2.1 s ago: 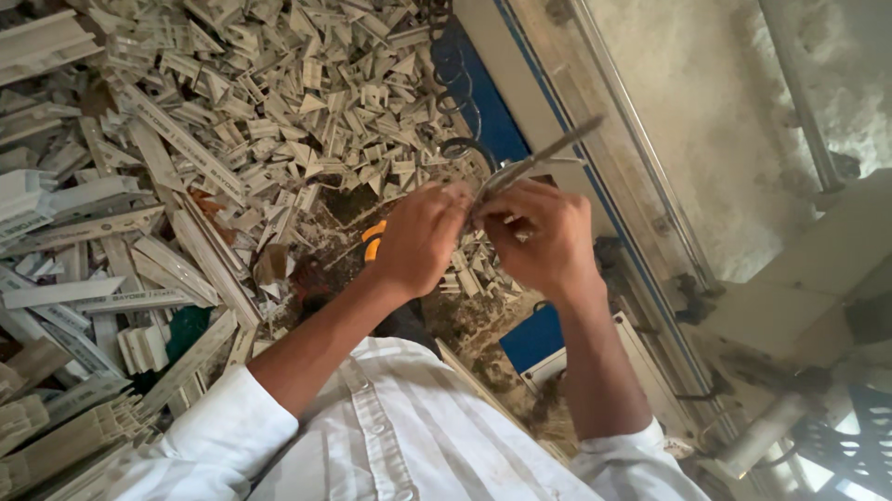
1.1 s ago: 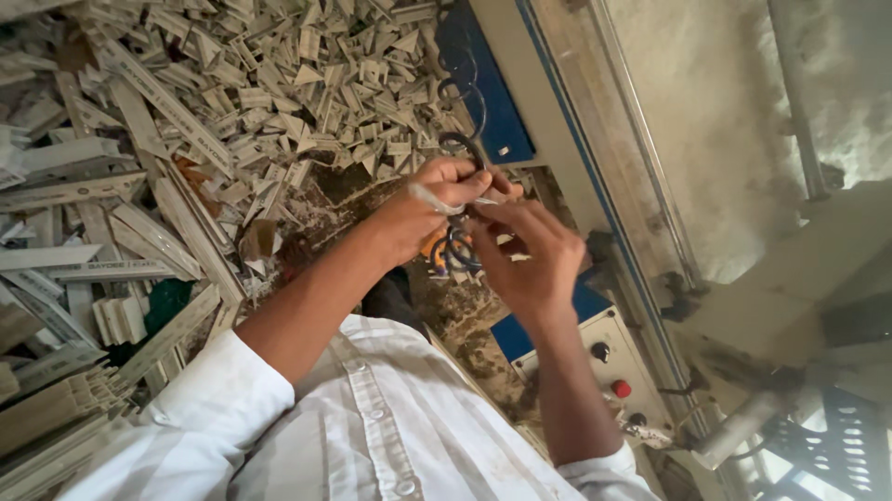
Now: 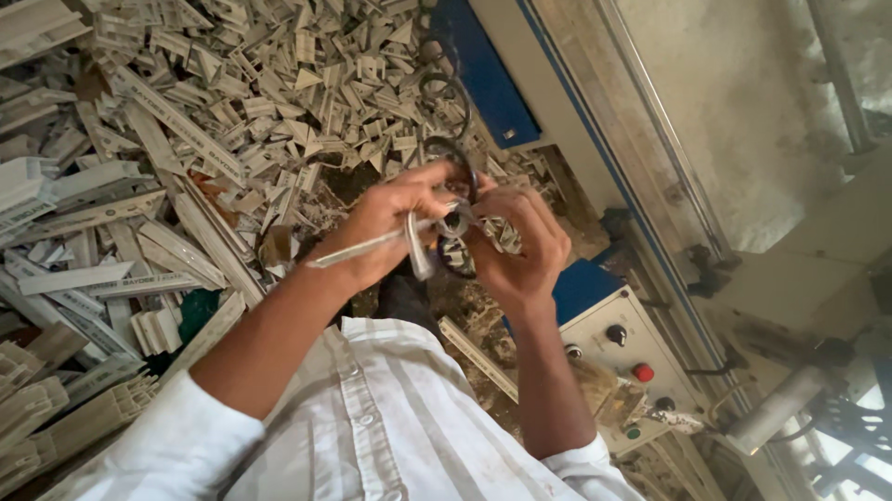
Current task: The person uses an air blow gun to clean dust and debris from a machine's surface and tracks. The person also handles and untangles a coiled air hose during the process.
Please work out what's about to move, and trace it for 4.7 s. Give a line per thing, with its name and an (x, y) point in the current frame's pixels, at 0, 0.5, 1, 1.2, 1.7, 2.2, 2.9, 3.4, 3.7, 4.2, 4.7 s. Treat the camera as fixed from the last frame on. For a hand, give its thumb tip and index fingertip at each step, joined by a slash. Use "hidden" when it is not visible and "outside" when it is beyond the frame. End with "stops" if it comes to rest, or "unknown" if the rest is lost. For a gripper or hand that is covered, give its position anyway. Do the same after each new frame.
black coiled air hose: (460, 188) (487, 177) (470, 169) (458, 163) (481, 192) (524, 198) (501, 218) (489, 228) (487, 238) (522, 209) (498, 213)
orange air blow gun: (429, 273) (413, 308) (465, 238) (451, 248) (440, 283) (463, 306) (482, 283) (416, 297) (436, 293) (469, 287) (473, 295)
translucent grey plastic strip: (425, 227) (470, 160) (438, 148) (422, 146) (468, 217) (466, 248) (485, 247) (479, 260) (454, 292) (501, 233) (404, 196)
left hand: (438, 203)/(455, 173) (387, 198)/(362, 117) (442, 187)/(438, 175) (429, 169)/(426, 159) (453, 187)/(458, 186) (484, 210)/(481, 209) (481, 252)/(465, 217) (468, 249)/(477, 240) (468, 259)/(477, 256) (482, 252)/(475, 243) (472, 243)/(485, 235)
right hand: (473, 219)/(484, 205) (472, 198)/(490, 171) (463, 204)/(477, 170) (457, 200)/(459, 169) (489, 242)/(489, 230) (530, 224)/(543, 223) (513, 279)/(508, 262) (501, 287)/(498, 273) (493, 279)/(505, 282) (525, 246)/(532, 252) (500, 250)/(531, 256)

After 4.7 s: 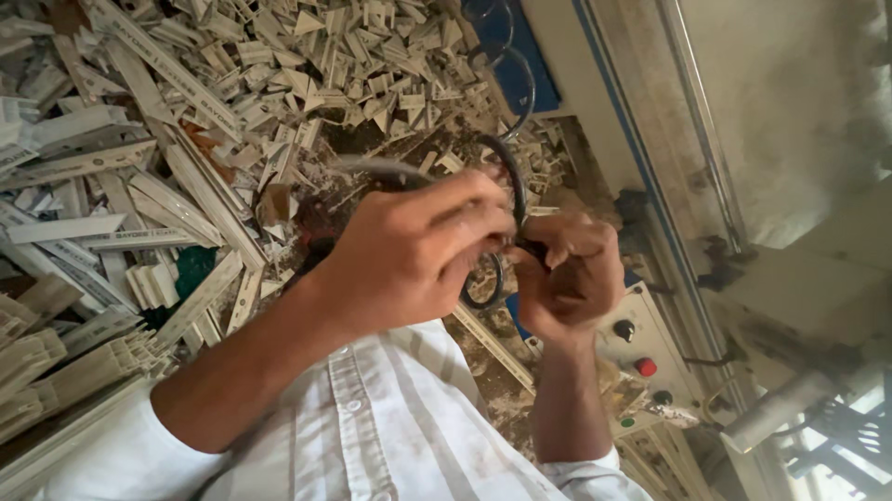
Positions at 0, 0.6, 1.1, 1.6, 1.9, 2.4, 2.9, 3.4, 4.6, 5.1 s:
black coiled air hose: (519, 202) (501, 210) (460, 194) (433, 225) (521, 203) (482, 190) (466, 116) (512, 75) (505, 97) (505, 117)
orange air blow gun: (483, 293) (487, 304) (453, 297) (444, 289) (438, 284) (429, 276) (470, 206) outside (490, 38) (499, 67)
translucent grey plastic strip: (411, 175) (429, 168) (370, 212) hidden hidden hidden (381, 223) (528, 131) (520, 202) (500, 242)
left hand: (487, 236)/(503, 228) (485, 249)/(515, 241) (456, 247)/(475, 234) (427, 275)/(438, 263) (409, 298)/(412, 289) (433, 187)/(467, 170) (463, 124)/(462, 116) (512, 97)/(502, 105) (506, 158)/(515, 127) (497, 183)/(503, 170)
right hand: (516, 243)/(551, 253) (513, 256)/(564, 254) (487, 232)/(545, 236) (465, 232)/(509, 248) (558, 154)/(575, 188) (509, 224)/(566, 212) (493, 111)/(536, 67) (506, 154)/(527, 112) (555, 166)/(554, 155) (512, 201)/(543, 170)

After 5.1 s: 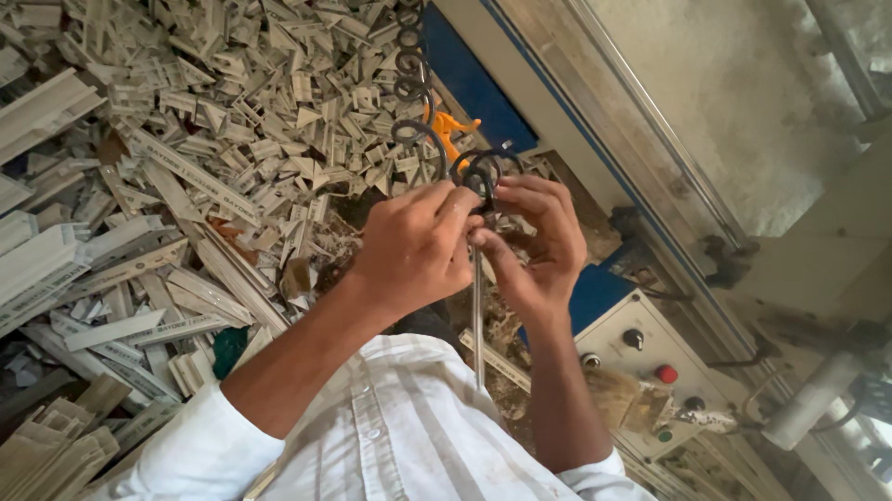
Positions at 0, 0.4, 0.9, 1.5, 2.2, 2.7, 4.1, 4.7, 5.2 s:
black coiled air hose: (460, 167) (443, 172) (420, 157) (408, 160) (409, 163) (410, 174) (408, 162) stops
orange air blow gun: (446, 129) (445, 136) (445, 159) (444, 183) (476, 269) (444, 191) (456, 204) stops
translucent grey plastic strip: (478, 271) (471, 271) (475, 259) (458, 267) (461, 253) (466, 272) (453, 239) (465, 257) (458, 258)
left hand: (466, 222)/(467, 210) (458, 213)/(456, 210) (464, 211)/(456, 209) (444, 214)/(441, 206) (456, 217)/(451, 214) (450, 227)/(444, 222) (443, 212)/(437, 227) stops
right hand: (481, 235)/(502, 203) (493, 228)/(478, 206) (489, 244)/(483, 241) (479, 257)/(467, 239) (491, 238)/(475, 232) (476, 265)/(479, 256) (484, 243)/(486, 240) (485, 260)/(471, 238) (480, 238)/(470, 231)

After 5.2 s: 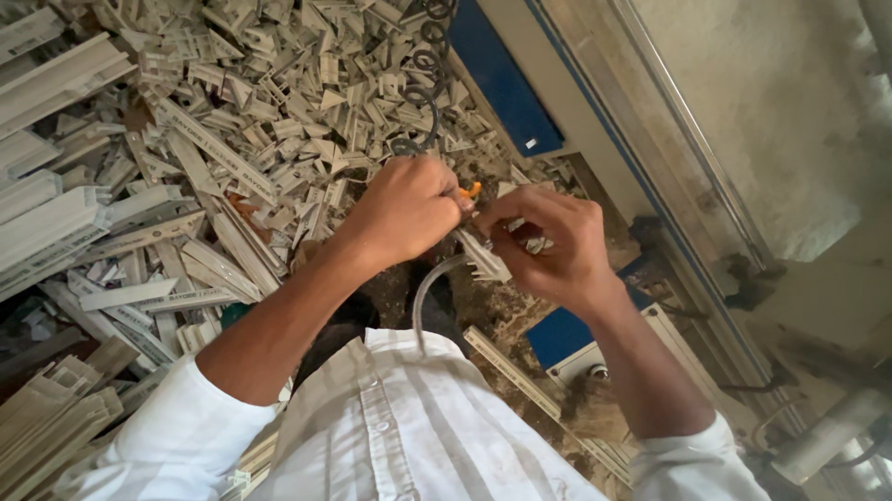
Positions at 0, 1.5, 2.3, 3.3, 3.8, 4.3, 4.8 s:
black coiled air hose: (425, 142) (423, 152) (429, 155) (426, 144) (524, 259) (434, 197) (411, 121)
orange air blow gun: (470, 192) hidden hidden (463, 209) (527, 212) (452, 162) (490, 133)
translucent grey plastic strip: (471, 248) (460, 233) (452, 276) (469, 229) (458, 227) (444, 224) (426, 221)
left hand: (455, 202)/(453, 209) (452, 216)/(447, 220) (435, 210)/(438, 219) (433, 168)/(415, 183) (455, 192)/(437, 209) (406, 219)/(395, 236) (413, 161)/(396, 185)
right hand: (496, 229)/(486, 220) (473, 259)/(477, 244) (467, 264)/(483, 261) (543, 216)/(548, 198) (412, 283)/(413, 260) (438, 266)/(434, 252) (437, 198)/(454, 192)

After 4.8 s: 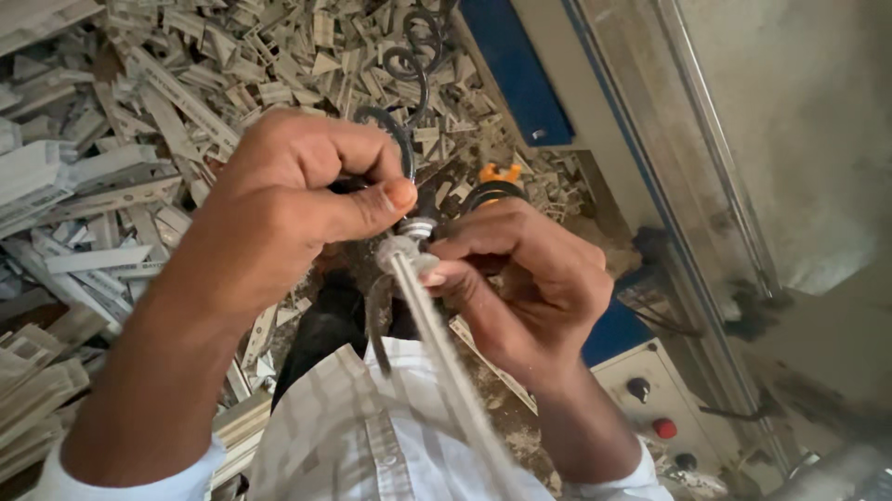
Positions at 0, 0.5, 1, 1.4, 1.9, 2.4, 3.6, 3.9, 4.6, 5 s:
black coiled air hose: (401, 153) (417, 118) (400, 85) (377, 67) (384, 39) (380, 9) (408, 34) (446, 15) (465, 58) (472, 54)
orange air blow gun: (499, 177) (417, 175) (432, 116) (397, 79) (400, 149) (403, 20) hidden hidden (426, 221) (425, 211)
translucent grey plastic strip: (411, 278) (448, 219) (439, 170) (429, 152) (441, 138) (455, 136) (502, 71) (545, 59) (547, 100) (546, 106)
left hand: (401, 201)/(379, 227) (415, 155)/(407, 187) (409, 115)/(400, 149) (403, 107)/(399, 128) (407, 86)/(413, 112) (409, 62)/(384, 83) (443, 58)/(431, 46) (462, 89)/(449, 45) (476, 83)/(479, 71) (460, 89)/(450, 86)
right hand: (427, 255)/(448, 247) (452, 230)/(462, 221) (447, 173)/(453, 161) (440, 143)/(434, 130) (449, 137)/(462, 135) (679, 106)/(738, 7) (479, 100)/(478, 75) (542, 82)/(546, 71) (518, 106)/(532, 87) (522, 88)/(533, 78)

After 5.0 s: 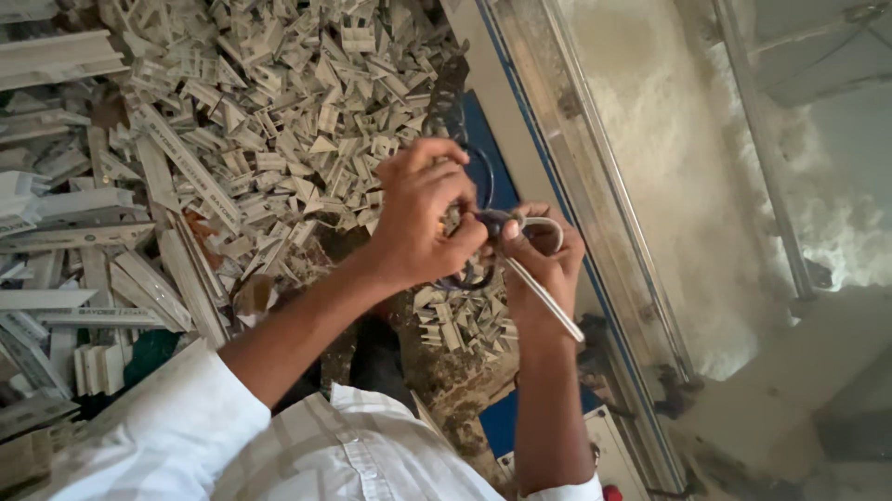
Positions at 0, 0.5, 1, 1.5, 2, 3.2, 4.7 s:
black coiled air hose: (478, 202) (487, 213) (470, 223) (425, 216) (421, 236) (429, 239) (445, 172)
orange air blow gun: (441, 290) (440, 282) (456, 274) (424, 294) (396, 310) (350, 300) (459, 227)
translucent grey plastic strip: (519, 237) (526, 242) (497, 255) (460, 254) (453, 297) (442, 269) (497, 240)
left hand: (469, 220)/(463, 217) (499, 207)/(513, 191) (473, 230)/(477, 225) (416, 207)/(415, 204) (436, 258)/(436, 254) (339, 208)/(344, 223) (457, 146)/(464, 175)
right hand: (505, 225)/(511, 220) (514, 227)/(525, 221) (483, 246)/(494, 240) (456, 251)/(466, 243) (443, 273)/(447, 263) (442, 261)/(480, 264) (521, 223)/(527, 237)

